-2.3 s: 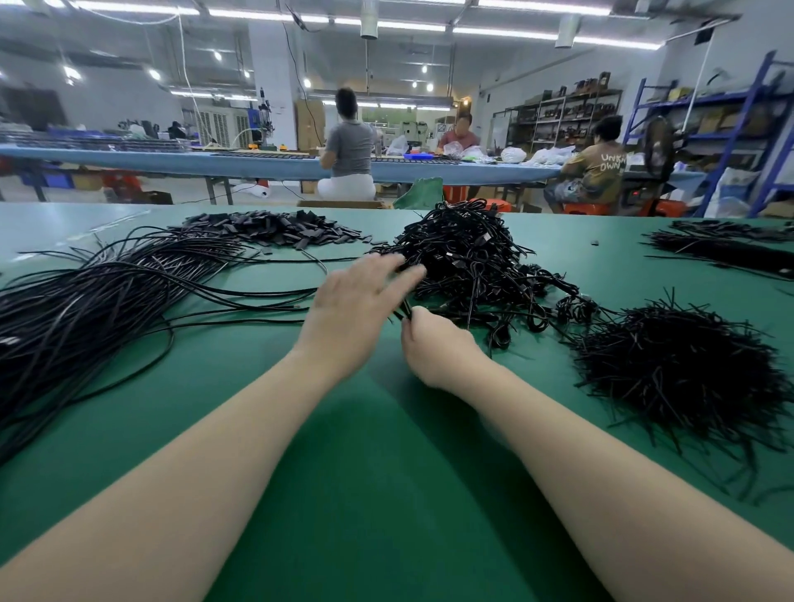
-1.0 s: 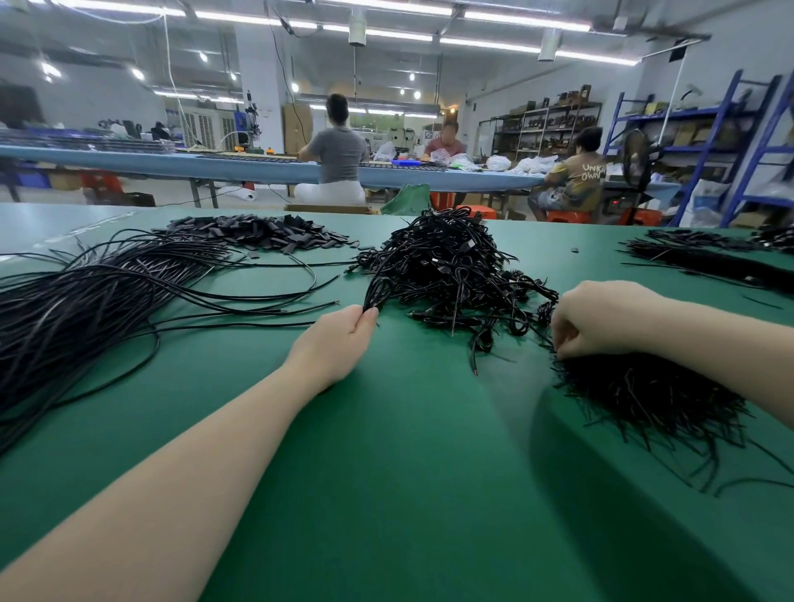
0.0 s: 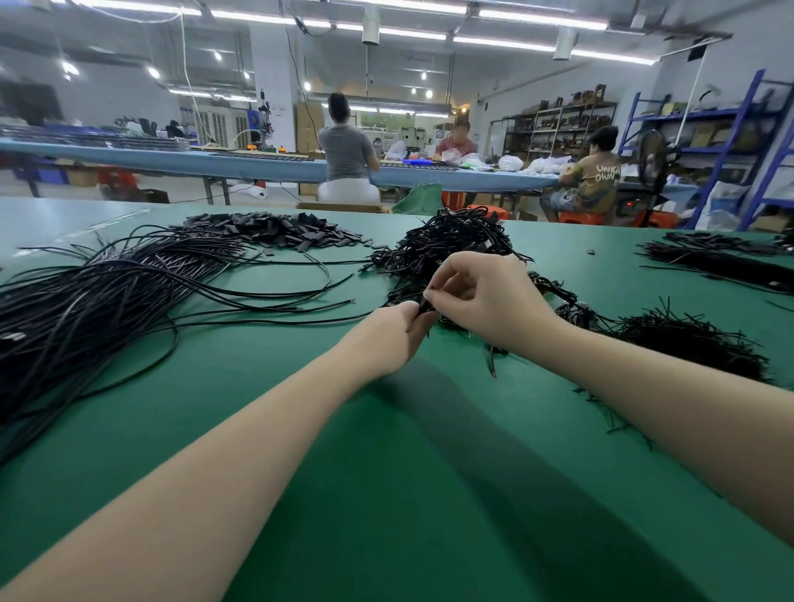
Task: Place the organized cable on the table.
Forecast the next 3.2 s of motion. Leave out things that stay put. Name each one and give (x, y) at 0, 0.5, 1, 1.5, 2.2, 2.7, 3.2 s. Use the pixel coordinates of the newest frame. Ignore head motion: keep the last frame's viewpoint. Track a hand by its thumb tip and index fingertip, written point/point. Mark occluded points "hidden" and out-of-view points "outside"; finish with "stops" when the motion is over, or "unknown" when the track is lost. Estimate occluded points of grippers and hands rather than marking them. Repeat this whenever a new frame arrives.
black USB cable: (423, 308) (449, 323) (400, 292) (384, 317) (402, 313) (408, 302) (377, 306)
short black twist tie: (427, 300) (450, 312) (408, 300) (398, 308) (409, 292) (417, 285) (386, 309)
left hand: (433, 309)/(411, 332) (440, 328)/(415, 338) (402, 296)/(402, 324) (398, 321)/(391, 338) (400, 326)/(424, 298) (415, 281)/(421, 296) (380, 309)/(373, 311)
right hand: (430, 293)/(432, 293) (447, 306)/(456, 308) (409, 306)/(415, 310) (434, 324)/(420, 319) (411, 293)/(414, 298) (424, 286)/(423, 294) (397, 308)/(394, 306)

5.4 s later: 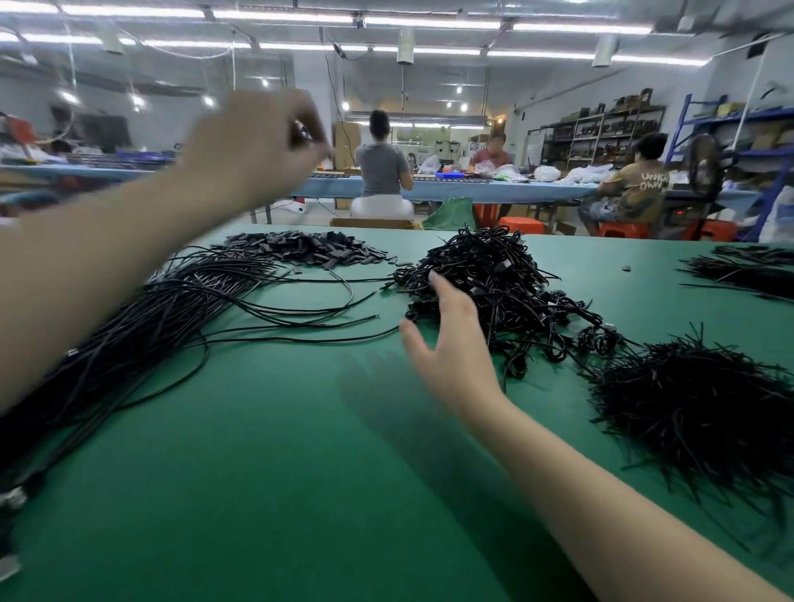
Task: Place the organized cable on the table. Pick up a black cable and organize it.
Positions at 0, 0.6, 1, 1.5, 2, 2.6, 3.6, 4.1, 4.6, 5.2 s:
black USB cable: (304, 134) (522, 231) (465, 391) (420, 297) (371, 283) (409, 252) (345, 230) (375, 251) (394, 278) (396, 297)
left hand: (335, 140)/(327, 140) (381, 273)/(384, 287) (293, 181)/(302, 186) (389, 217)/(389, 315) (334, 197)/(375, 218) (355, 224)/(371, 264) (352, 128)/(408, 162) (379, 192)/(432, 224) (400, 214)/(401, 242) (406, 243)/(414, 279)
right hand: (404, 321)/(430, 270) (541, 224)/(525, 243) (423, 285)/(418, 310) (439, 290)/(472, 322) (392, 318)/(382, 345) (467, 258)/(463, 277) (388, 324)/(393, 366) (390, 269)/(376, 296) (411, 301)/(394, 311) (412, 314)/(400, 311)

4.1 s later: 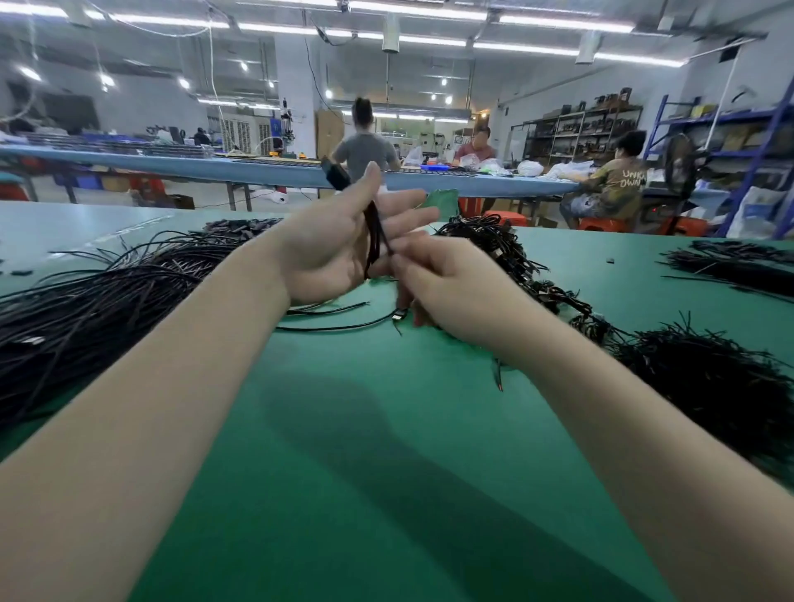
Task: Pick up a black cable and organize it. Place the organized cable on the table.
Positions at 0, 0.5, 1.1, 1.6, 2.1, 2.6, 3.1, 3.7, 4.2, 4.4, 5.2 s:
black USB cable: (373, 233) (393, 263) (393, 283) (399, 286) (404, 287) (428, 286) (435, 335) (454, 334) (413, 309) (411, 310) (402, 305)
left hand: (377, 171)/(432, 207) (399, 195)/(403, 224) (404, 227)/(414, 264) (405, 234)/(430, 276) (413, 239)/(433, 273) (441, 263)/(454, 295) (413, 317)/(431, 309) (461, 345)/(435, 360) (421, 313)/(408, 343) (417, 312)/(409, 342) (411, 310)/(408, 330)
right hand: (390, 252)/(375, 280) (409, 287)/(392, 297) (409, 302)/(397, 298) (416, 296)/(406, 297) (378, 293)/(388, 311) (425, 291)/(421, 318) (436, 330)/(444, 353) (458, 343)/(488, 349) (590, 319)/(621, 312) (602, 341)/(621, 334) (465, 275)/(472, 274)

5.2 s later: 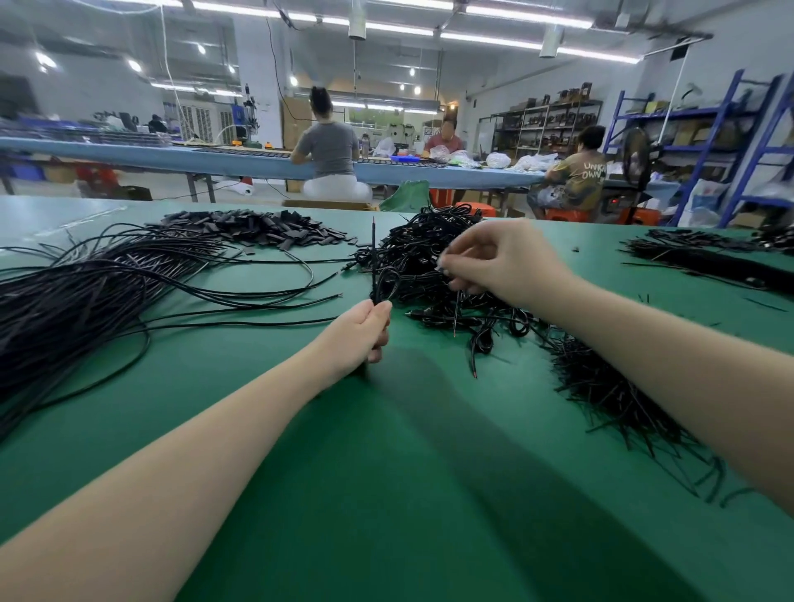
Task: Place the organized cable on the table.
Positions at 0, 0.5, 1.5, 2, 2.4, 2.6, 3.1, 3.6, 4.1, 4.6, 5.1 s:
black USB cable: (377, 297) (383, 298) (398, 285) (387, 292) (356, 316) (386, 290) (369, 315) (377, 311) (386, 306) (367, 314) (392, 309)
short black twist tie: (438, 269) (394, 277) (401, 291) (395, 300) (378, 313) (393, 284) (379, 306) (392, 301) (401, 296) (385, 305) (399, 303)
left hand: (386, 301)/(384, 322) (396, 303)/(388, 323) (398, 294)/(397, 304) (388, 295)/(393, 318) (387, 308)/(363, 336) (375, 250)/(399, 279) (372, 317)/(390, 295) (389, 297)/(385, 308) (373, 316)/(401, 294) (383, 301)/(382, 291) (390, 319)/(398, 310)
right hand: (440, 265)/(446, 263) (393, 282)/(394, 281) (398, 292)/(399, 294) (395, 300)/(395, 307) (403, 314)/(397, 320) (401, 284)/(404, 293) (386, 313)/(382, 319) (407, 306)/(407, 309) (408, 297)/(402, 299) (405, 307)/(405, 312) (409, 303)/(404, 311)

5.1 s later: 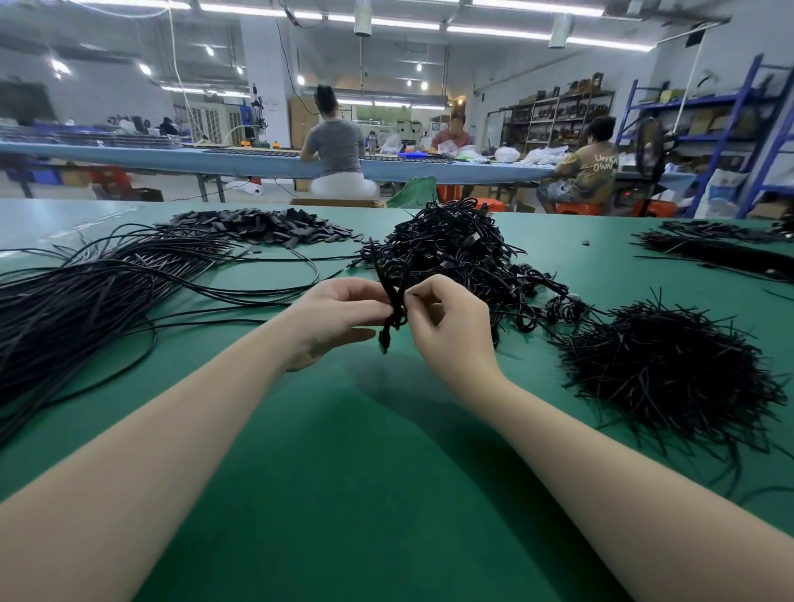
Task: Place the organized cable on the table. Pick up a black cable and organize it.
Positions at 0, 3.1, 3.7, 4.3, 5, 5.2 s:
black USB cable: hidden (341, 150) (488, 207) (338, 284) (337, 201) (361, 250)
left hand: (393, 314)/(401, 305) (369, 154)/(350, 153) (385, 224)/(379, 236) (335, 155)/(329, 163) (353, 129)/(362, 163) (393, 220)/(408, 264)
right hand: (412, 297)/(407, 305) (390, 263)/(425, 210) (503, 206)/(491, 219) (358, 334)/(346, 365) (384, 298)/(395, 335) (411, 222)/(407, 256)

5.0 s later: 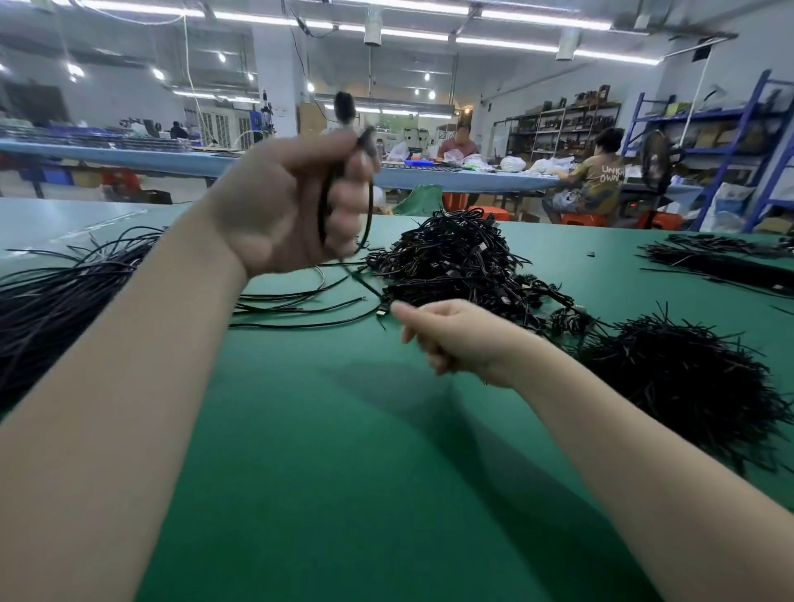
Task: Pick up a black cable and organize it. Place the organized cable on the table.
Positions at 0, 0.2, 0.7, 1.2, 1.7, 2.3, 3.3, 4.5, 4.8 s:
black USB cable: (347, 211) (370, 259) (364, 269) (377, 246) (405, 287) (410, 278) (430, 322) (386, 296) (390, 297)
left hand: (366, 142)/(374, 176) (401, 230)/(415, 274) (408, 240)/(409, 292) (386, 180)/(391, 190) (416, 243)/(429, 266) (418, 242)/(431, 263) (401, 329)/(428, 304) (387, 302)/(374, 333) (393, 304)/(376, 334)
right hand: (391, 307)/(401, 344) (419, 232)/(415, 267) (428, 251)/(438, 287) (398, 286)/(376, 295) (410, 288)/(398, 293) (395, 280)/(387, 303) (422, 325)/(422, 342) (568, 374)/(575, 378) (513, 338)/(516, 345)

